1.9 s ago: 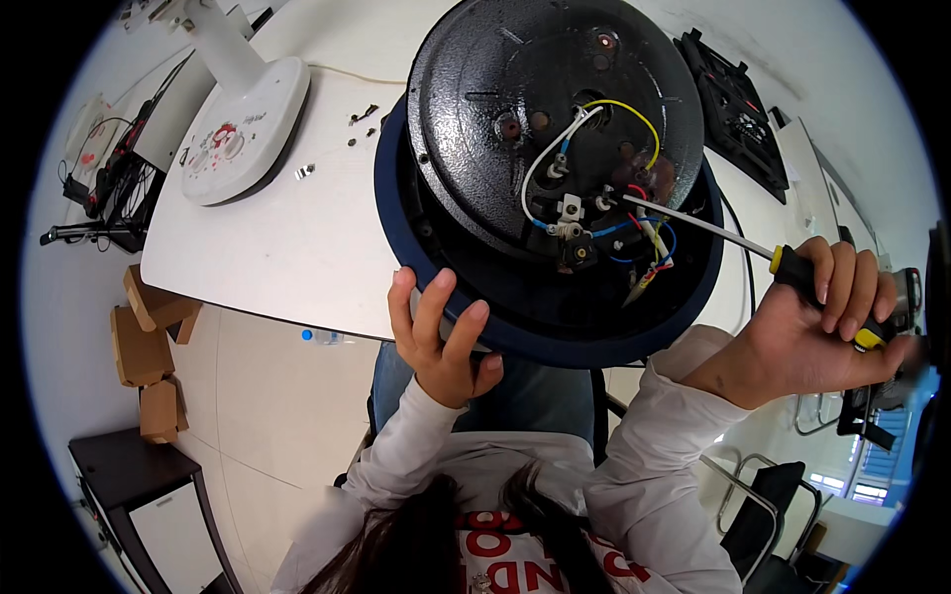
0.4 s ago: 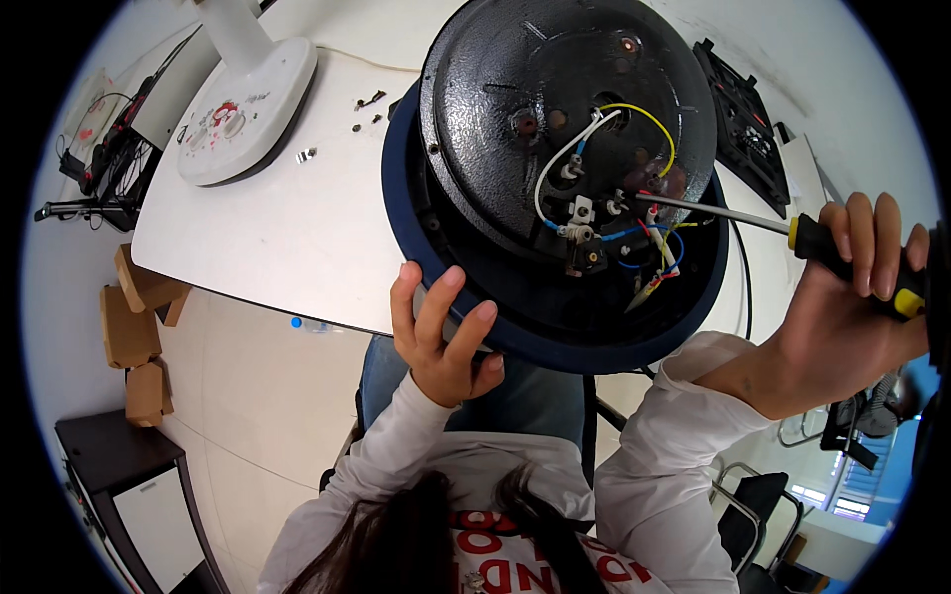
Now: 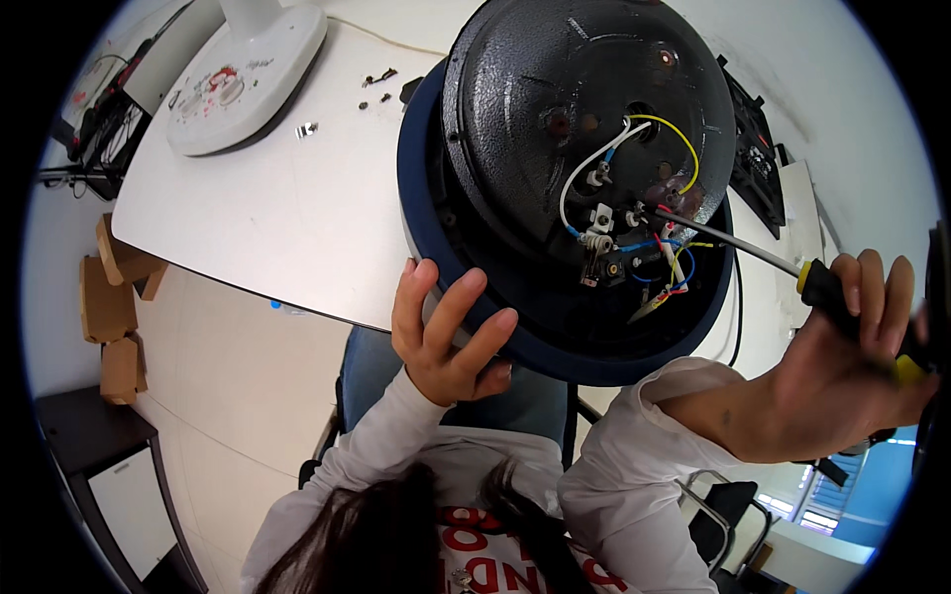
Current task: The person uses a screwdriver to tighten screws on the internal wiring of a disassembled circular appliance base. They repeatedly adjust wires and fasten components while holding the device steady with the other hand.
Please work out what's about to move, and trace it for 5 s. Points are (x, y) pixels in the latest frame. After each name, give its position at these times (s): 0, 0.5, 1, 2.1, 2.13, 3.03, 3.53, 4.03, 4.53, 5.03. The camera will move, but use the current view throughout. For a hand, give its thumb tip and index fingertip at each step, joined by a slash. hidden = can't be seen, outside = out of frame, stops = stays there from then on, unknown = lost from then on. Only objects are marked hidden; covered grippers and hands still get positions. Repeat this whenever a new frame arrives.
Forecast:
black and yellow screwdriver: (808, 278) (822, 279) (836, 266) (854, 251) (854, 249) (848, 247) (841, 238) (843, 235) (846, 249) (842, 246)
round black heating pan with wires: (590, 131) (578, 125) stops
round navy appliance housing: (562, 223) (542, 214) (528, 214) stops
left hand: (508, 362)/(514, 309) (521, 368)/(539, 318) (538, 354)/(541, 317) (548, 348)/(544, 317) (547, 348)/(544, 317) (546, 350)/(545, 319) (545, 354)/(545, 320) (547, 355)/(547, 320) (541, 350)/(547, 316) (520, 351)/(542, 318)

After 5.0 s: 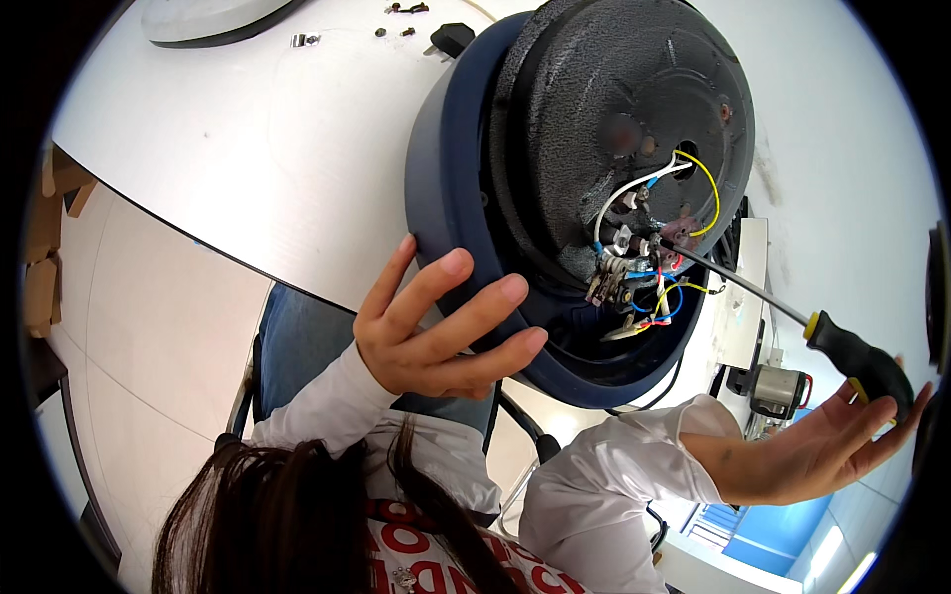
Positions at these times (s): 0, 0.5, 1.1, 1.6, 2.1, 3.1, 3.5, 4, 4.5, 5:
black and yellow screwdriver: (816, 328) (813, 328) (808, 333) (808, 328) (810, 329) (798, 344) (804, 315) (833, 316) (840, 329) (845, 340)
round black heating pan with wires: (627, 143) (627, 144) (625, 144) (625, 145) (627, 146) (632, 140) (673, 148) (654, 154) (635, 153) (645, 157)
round navy appliance housing: (547, 220) (547, 218) (545, 217) (546, 217) (548, 218) (554, 221) (571, 221) stops
left hand: (503, 359)/(543, 332) (495, 363)/(535, 333) (503, 387)/(533, 331) (501, 381)/(536, 331) (496, 376)/(535, 330) (483, 367)/(524, 325) (483, 348)/(532, 317) (641, 198)/(671, 198) (617, 210)/(642, 207) (627, 216)/(644, 208)
right hand: (896, 411)/(920, 383) (877, 399)/(916, 375) (888, 420)/(917, 371) (885, 404)/(919, 370) (883, 400)/(918, 371) (868, 440)/(903, 385) (874, 386)/(914, 344) (895, 357)/(925, 302) unknown

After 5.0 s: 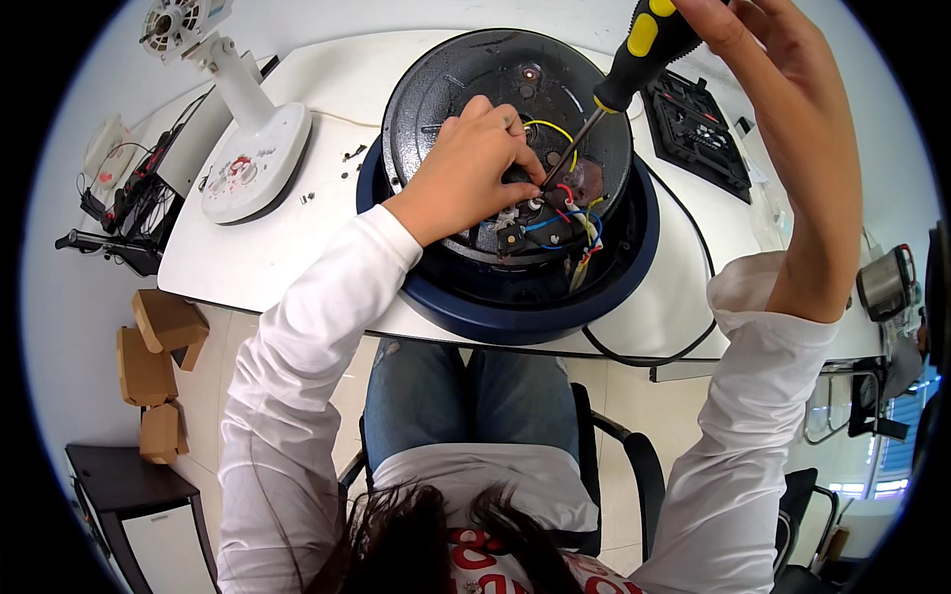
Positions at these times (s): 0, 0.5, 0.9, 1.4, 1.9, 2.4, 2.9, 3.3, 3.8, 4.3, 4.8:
black and yellow screwdriver: (609, 101) (595, 102) (606, 102) (589, 100) (598, 92) (603, 81) (594, 84) (619, 77) (670, 108) (678, 130) (690, 174)
right hand: outside (643, 5)/outside outside (630, 7)/outside outside outside outside outside (776, 63)/(779, 23) (804, 102)/(780, 42) (782, 167)/(773, 151)

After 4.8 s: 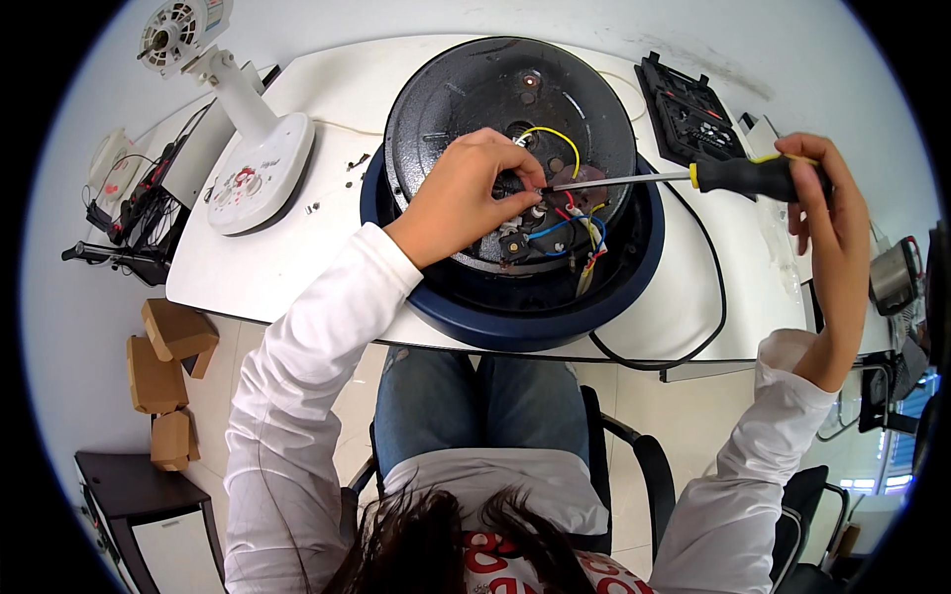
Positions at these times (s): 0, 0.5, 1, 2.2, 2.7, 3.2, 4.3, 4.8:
black and yellow screwdriver: (698, 175) (693, 237) (689, 252) (693, 189) (570, 134) (567, 128) (587, 135) (631, 148)
small terminal screw: hidden hidden hidden hidden (556, 186) hidden hidden (346, 201)
left hand: (530, 200)/(535, 182) (529, 200)/(538, 183) (529, 201)/(538, 184) (532, 195)/(542, 187) (533, 200)/(546, 191) (542, 210)/(558, 199) (321, 226)/(321, 219) (335, 208)/(339, 199)
right hand: (791, 167)/(782, 150) (746, 256)/(736, 238) (730, 299)/(726, 255) (683, 244)/(690, 218) (564, 193)/(589, 162) (567, 188)/(588, 154) (588, 185)/(601, 161) (621, 195)/(637, 169)

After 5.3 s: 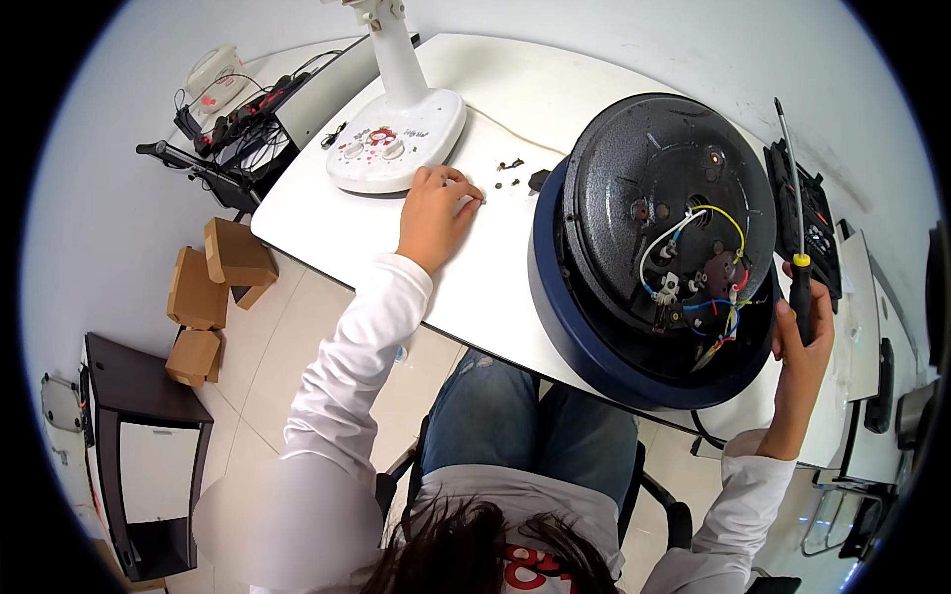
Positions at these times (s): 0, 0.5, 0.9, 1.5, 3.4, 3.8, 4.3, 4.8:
black and yellow screwdriver: (801, 261) (814, 278) (861, 317) (814, 324) (782, 202) (784, 205) (783, 206) (773, 202)
left hand: (472, 203)/(476, 197) (476, 205)/(476, 200) (478, 205)/(475, 199) (475, 205)/(469, 200) (613, 339)/(626, 306) (617, 336)/(626, 296) (616, 335)/(627, 297) (624, 332)/(629, 293)
right hand: (779, 299)/(794, 276) (805, 331)/(817, 299) (868, 394)/(895, 357) (870, 375)/(897, 341) (863, 171)/(868, 99) (862, 176)/(874, 104) (866, 198)/(872, 118) (877, 198)/(892, 144)

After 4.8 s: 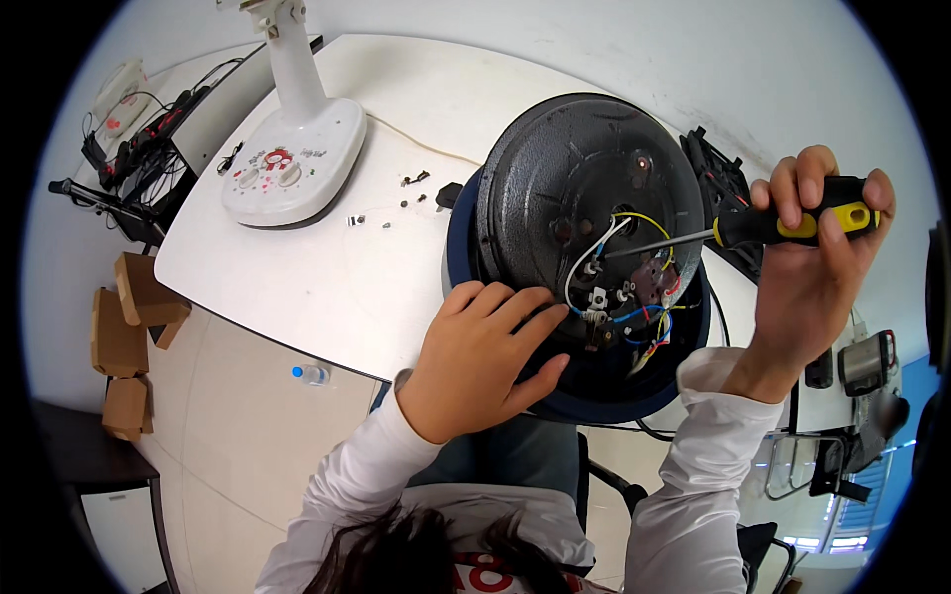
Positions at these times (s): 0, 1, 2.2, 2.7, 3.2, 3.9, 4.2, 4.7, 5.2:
black and yellow screwdriver: (722, 230) (717, 243) (709, 249) (707, 250) (708, 250) (717, 261) (719, 262) (719, 285) (728, 288)
round black heating pan with wires: (591, 217) (586, 212) (580, 202) (579, 200) (578, 198) (576, 201) (577, 200) (585, 212) (594, 233)
round navy appliance housing: (575, 290) (581, 285) (581, 285) (581, 285) (581, 285) (581, 285) (585, 283) (583, 306) (594, 332)
left hand: (555, 355)/(556, 315) (582, 272)/(599, 250) (582, 267)/(596, 242) (582, 265)/(594, 241) (584, 262)/(594, 240) (574, 235)/(602, 213) (494, 250)/(461, 177) (491, 283)/(459, 193) (502, 273)/(515, 202)
right hand: (838, 232)/(861, 179) (848, 172)/(831, 180) (853, 232)/(833, 241) (855, 274)/(834, 248) (855, 270)/(828, 255) (846, 228)/(834, 237) (833, 219)/(835, 234) (852, 242)/(836, 259) (871, 281)/(842, 310)

